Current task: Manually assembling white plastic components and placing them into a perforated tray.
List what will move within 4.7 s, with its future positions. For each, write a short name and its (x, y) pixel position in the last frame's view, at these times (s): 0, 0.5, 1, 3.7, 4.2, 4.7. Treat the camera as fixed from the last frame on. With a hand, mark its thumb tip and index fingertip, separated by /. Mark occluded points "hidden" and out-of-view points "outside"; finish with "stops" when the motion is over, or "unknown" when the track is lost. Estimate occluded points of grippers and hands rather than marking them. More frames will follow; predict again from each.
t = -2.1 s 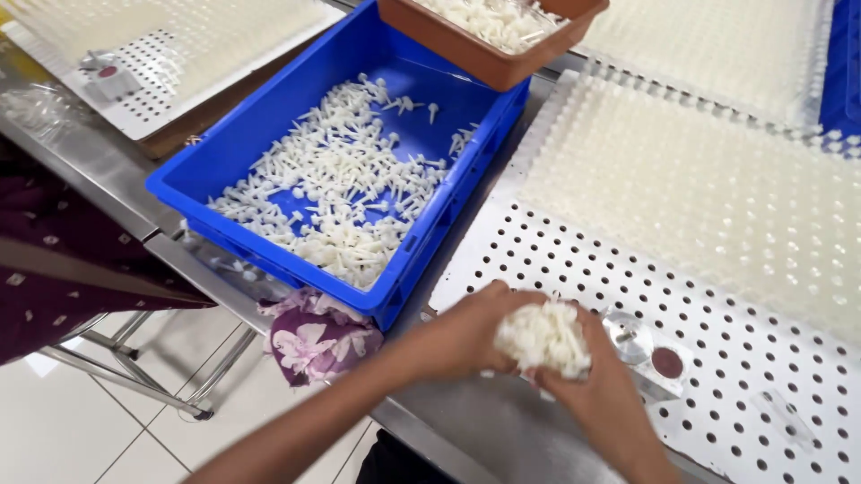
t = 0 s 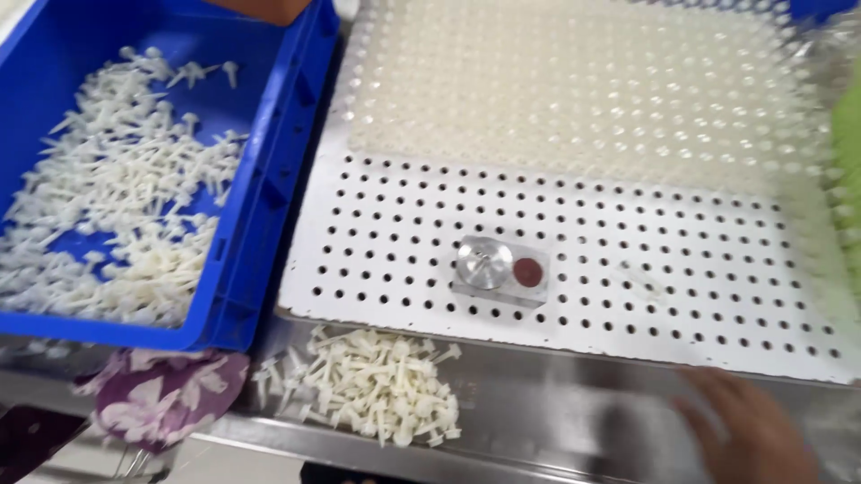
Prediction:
right hand: (670, 410)/(681, 374) (783, 474)/(776, 434) outside (789, 459)/(795, 410) unknown

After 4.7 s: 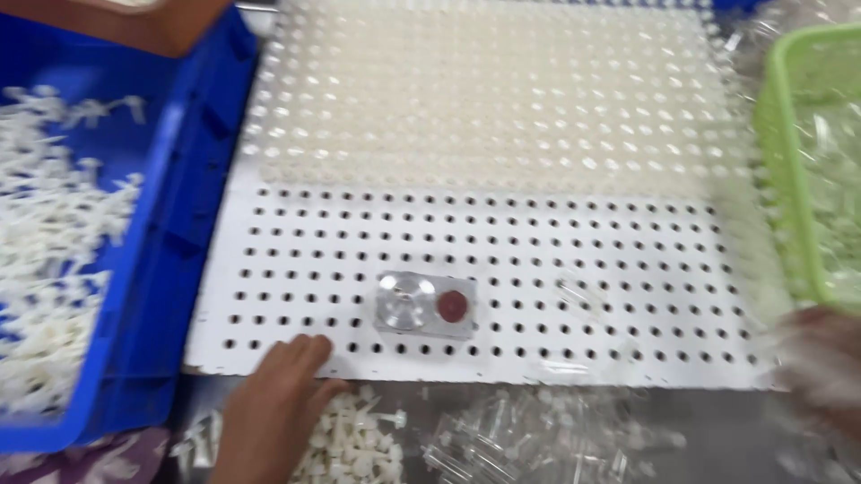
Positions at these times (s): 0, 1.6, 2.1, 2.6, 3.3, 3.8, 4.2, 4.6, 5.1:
metal jig with red pad: (425, 304) (425, 304) (425, 304) (425, 304) (494, 332) (475, 327) stops
clear plastic tube: hidden hidden hidden hidden (590, 350) (556, 324) (551, 324) (560, 327) (559, 381)
white plastic nozzle: hidden hidden hidden hidden (446, 353) hidden hidden hidden (460, 395)
left hand: (347, 389)/(328, 348) (439, 350)/(405, 262) (217, 360)/(294, 386) (186, 471)/(188, 449) (445, 364)/(441, 349) (366, 391)/(378, 335) (372, 389)/(385, 352) (404, 369)/(401, 355) (439, 397)/(454, 388)

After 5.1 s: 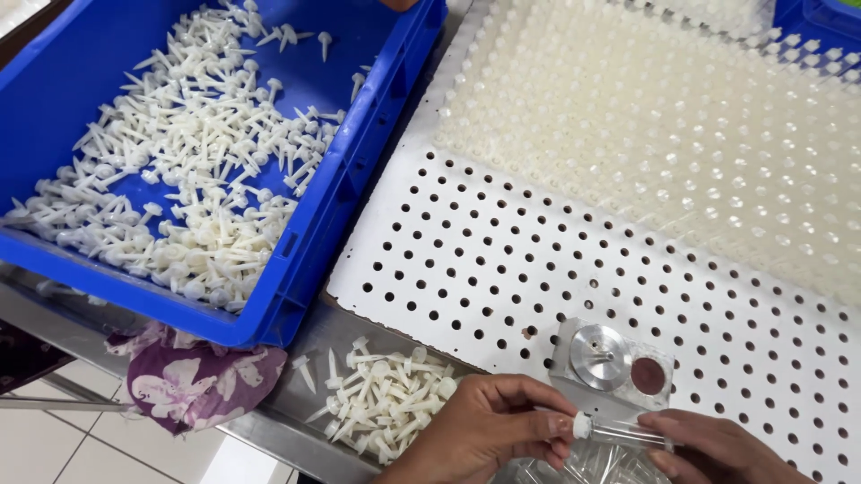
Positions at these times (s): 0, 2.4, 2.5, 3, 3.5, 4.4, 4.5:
clear plastic tube: (630, 434) outside hidden hidden hidden hidden hidden
clear plastic tube: hidden hidden hidden hidden hidden (668, 387) (675, 413)
white plastic nozzle: hidden hidden hidden (419, 422) (488, 465) hidden hidden
left hand: (556, 420)/(569, 416) (420, 427)/(417, 410) (420, 425)/(423, 407) (406, 411)/(430, 409) (469, 477)/(479, 465) outside outside
right hand: (660, 449)/(648, 423) outside outside outside unknown

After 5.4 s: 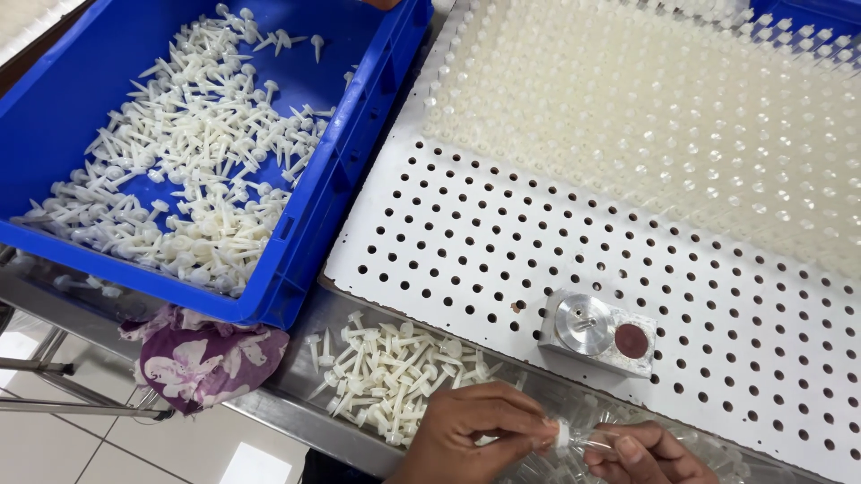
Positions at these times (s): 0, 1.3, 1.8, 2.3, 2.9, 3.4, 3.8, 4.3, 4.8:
clear plastic tube: (595, 442) outside hidden hidden hidden hidden hidden hidden hidden
clear plastic tube: hidden hidden hidden outside (645, 356) (617, 436) (614, 441) hidden hidden
white plastic nozzle: hidden hidden hidden hidden hidden (554, 419) (573, 428) hidden hidden
left hand: (546, 442)/(550, 431) (435, 419)/(428, 412) (406, 425)/(423, 391) (457, 376)/(478, 353) (473, 368)/(486, 345) (534, 408)/(547, 405) (566, 439)/(572, 427) outside (517, 452)/(519, 418)
right hand: (629, 435)/(612, 436) outside outside (760, 456)/(763, 436) (657, 375)/(662, 347) (654, 442)/(650, 419) (653, 437)/(644, 452) outside unknown

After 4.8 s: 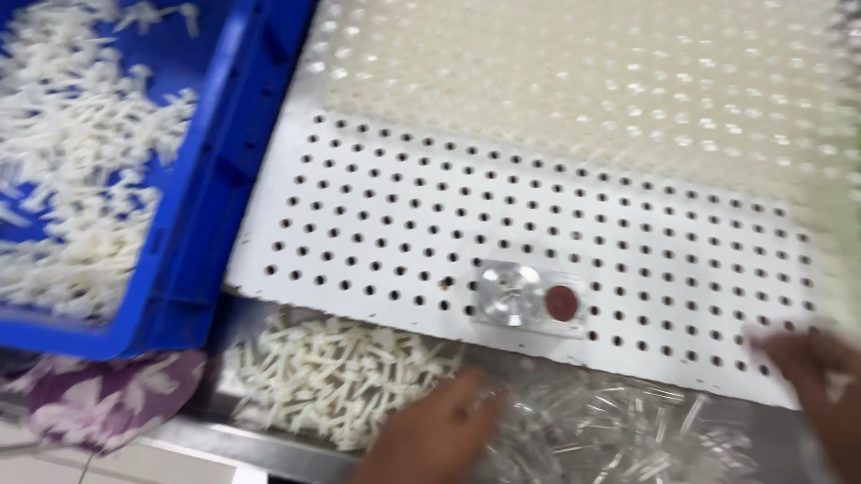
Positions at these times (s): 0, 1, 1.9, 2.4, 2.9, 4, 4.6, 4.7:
clear plastic tube: hidden (630, 318) (584, 427) hidden hidden hidden hidden hidden
left hand: (494, 429)/(494, 393) (449, 418)/(445, 404) (491, 434)/(501, 423) (496, 449)/(496, 418) (400, 421)/(410, 387) (413, 356)/(429, 333) (431, 344)/(441, 323) (457, 356)/(463, 345)

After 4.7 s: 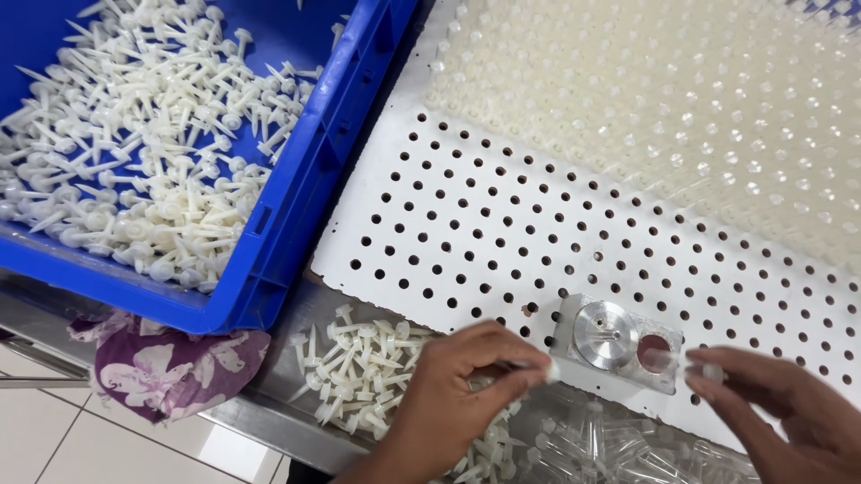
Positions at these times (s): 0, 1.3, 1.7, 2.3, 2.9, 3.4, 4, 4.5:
clear plastic tube: hidden hidden hidden hidden (707, 422) (674, 364) (679, 372) (616, 433)
white plastic nozzle: hidden hidden hidden hidden hidden hidden (527, 414) (573, 443)
left hand: (537, 379)/(543, 369) (421, 401)/(423, 362) (414, 399)/(419, 365) (436, 397)/(437, 379) (443, 397)/(453, 376) (444, 396)/(460, 371) (515, 416)/(519, 406) (550, 438)/(560, 430)
right hand: (699, 390)/(702, 369) outside outside (791, 424)/(807, 381) (733, 445)/(743, 427) (688, 388)/(690, 352) (687, 396)/(684, 366) (646, 440)/(647, 426)

